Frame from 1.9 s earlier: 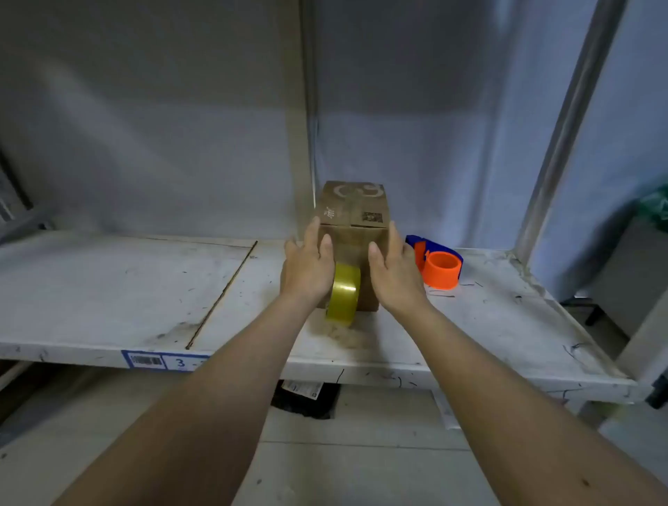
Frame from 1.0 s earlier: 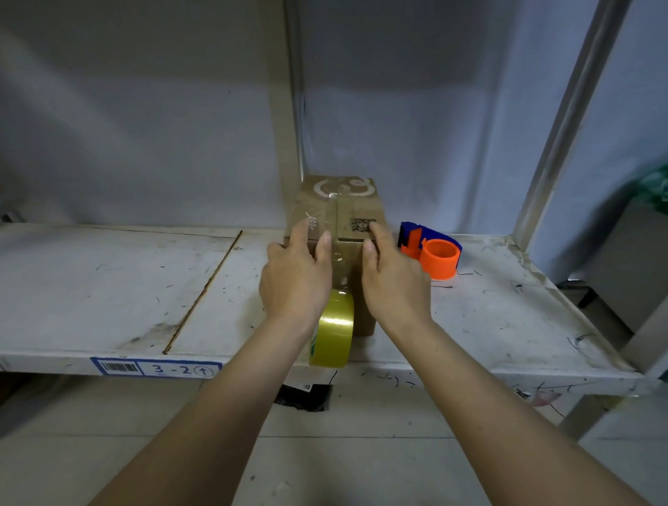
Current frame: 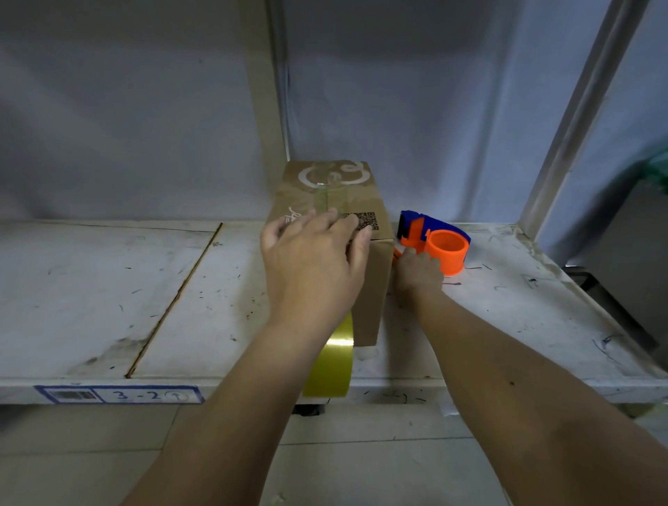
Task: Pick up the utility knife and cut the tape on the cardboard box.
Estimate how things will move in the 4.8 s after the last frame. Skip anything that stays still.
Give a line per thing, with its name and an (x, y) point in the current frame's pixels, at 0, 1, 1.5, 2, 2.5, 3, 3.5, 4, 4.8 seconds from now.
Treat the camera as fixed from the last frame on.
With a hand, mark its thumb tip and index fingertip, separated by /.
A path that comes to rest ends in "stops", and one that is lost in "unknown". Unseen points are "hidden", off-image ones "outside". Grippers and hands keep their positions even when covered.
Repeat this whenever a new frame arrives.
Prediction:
brown cardboard box: (334, 245) (332, 267) stops
yellow tape roll: (331, 357) (341, 362) (331, 367) (329, 368) (330, 367) (328, 366) (327, 365) (330, 402) (140, 384)
orange utility knife: (398, 256) (394, 215) (355, 207) (369, 210) (388, 281) (391, 279) (426, 275) (447, 251) (413, 305)
left hand: (361, 228)/(353, 228) (333, 291)/(303, 290) (350, 299)/(342, 312) (349, 300)/(340, 301) (344, 291)/(334, 290) (342, 290)/(322, 290) (340, 288)/(324, 288) (336, 309)/(339, 325) (220, 327)/(214, 339)
right hand: (401, 267)/(410, 257) (405, 245)/(396, 235) (368, 235)/(384, 236) (386, 232)/(398, 234) (409, 277)/(394, 253) (414, 275)/(402, 252) (445, 276)/(434, 259) (453, 263)/(444, 269) (421, 315)/(422, 315)

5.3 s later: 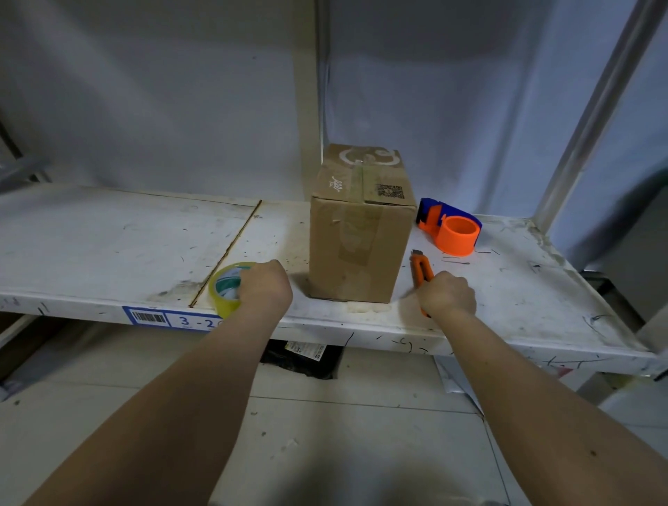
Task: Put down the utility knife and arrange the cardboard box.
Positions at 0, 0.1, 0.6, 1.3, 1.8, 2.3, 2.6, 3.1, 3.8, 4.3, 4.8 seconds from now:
brown cardboard box: (360, 223) (360, 223) (360, 223) (355, 226) (353, 227) (356, 225) (359, 225) (366, 223) (353, 196) stops
left hand: (269, 289)/(267, 274) (269, 290)/(266, 273) (279, 255)/(270, 231) (352, 224)/(337, 184) (347, 231)/(337, 185) (349, 190)/(345, 194) (332, 190)/(340, 179) (337, 194)/(303, 176) (340, 187)/(312, 164) (281, 222)/(261, 225) (257, 287)/(251, 246)
right hand: (426, 288)/(433, 289) (427, 285)/(437, 288) (430, 205)/(425, 198) (362, 220)/(388, 188) (343, 200)/(382, 200) (373, 190)/(381, 198) (373, 190)/(381, 199) (377, 212)/(389, 190) (357, 203)/(381, 168) (381, 222)/(408, 179) (361, 249)/(372, 212)

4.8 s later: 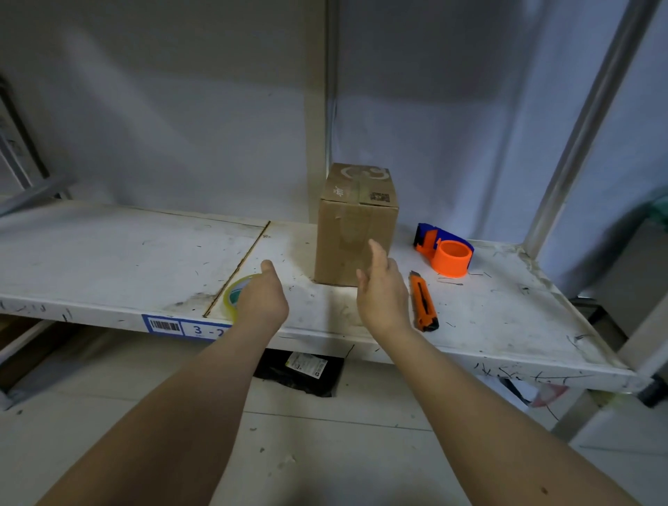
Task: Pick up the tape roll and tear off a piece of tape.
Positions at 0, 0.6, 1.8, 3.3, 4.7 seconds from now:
yellow tape roll: (243, 297) (344, 281) (363, 286) (355, 305) (349, 300)
left hand: (267, 299)/(262, 262) (351, 282)/(323, 252) (364, 296)/(353, 249) (364, 265)/(360, 251) (353, 242)/(356, 253)
right hand: (362, 267)/(373, 234) (369, 246)/(360, 253) (377, 249)/(361, 248) (357, 231)/(356, 238) (362, 250)/(364, 234)

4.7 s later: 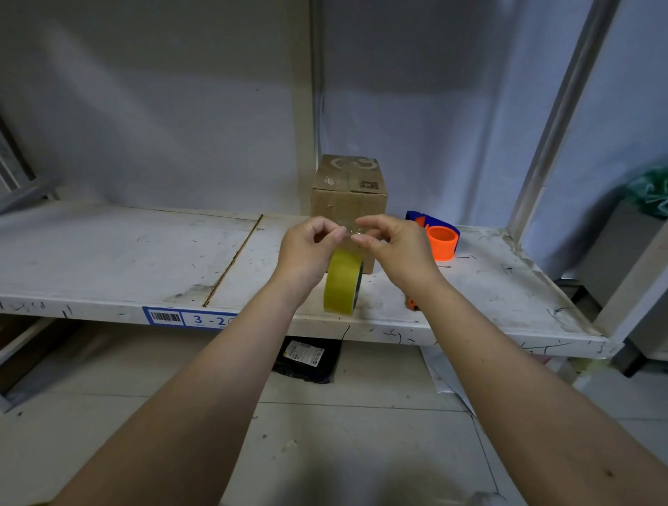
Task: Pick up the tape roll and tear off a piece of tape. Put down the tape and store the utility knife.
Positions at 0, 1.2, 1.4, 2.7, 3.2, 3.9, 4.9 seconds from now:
yellow tape roll: (343, 281) (353, 277) (351, 280) (395, 256) (483, 238) (476, 241) (478, 242)
orange utility knife: (411, 299) (411, 299) (411, 299) (411, 299) (411, 299) (411, 299) (418, 281)
left hand: (344, 226)/(348, 236) (356, 224)/(355, 230) (356, 221)/(361, 229) (386, 248)/(392, 238) (458, 253)/(470, 251) (433, 254)/(440, 257) (404, 270)/(409, 268)
right hand: (354, 233)/(355, 218) (366, 229)/(367, 235) (361, 226)/(361, 233) (398, 239)/(411, 256) (496, 245)/(494, 240) (482, 250)/(478, 244) (419, 278)/(427, 288)

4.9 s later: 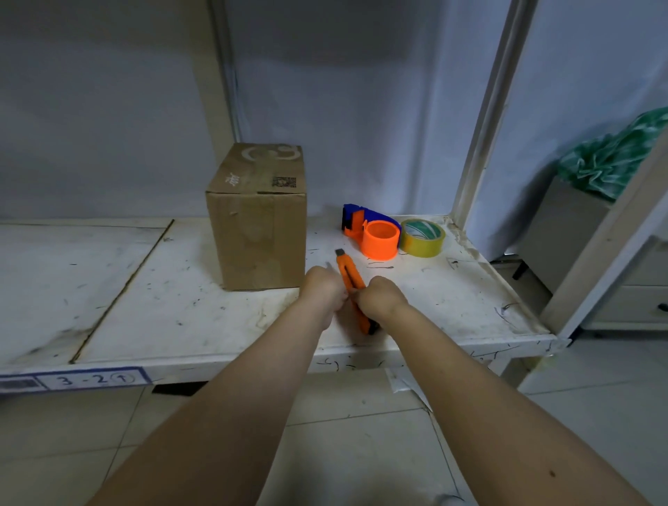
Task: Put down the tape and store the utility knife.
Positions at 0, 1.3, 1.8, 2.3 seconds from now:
orange utility knife: (356, 291) (355, 271) (334, 234) (335, 239)
left hand: (338, 281)/(342, 281) (346, 268)/(358, 269) (333, 237)/(344, 245) (325, 233)/(345, 248)
right hand: (357, 289)/(365, 300) (349, 275)/(345, 279) (339, 241)/(335, 231) (335, 251)/(335, 239)

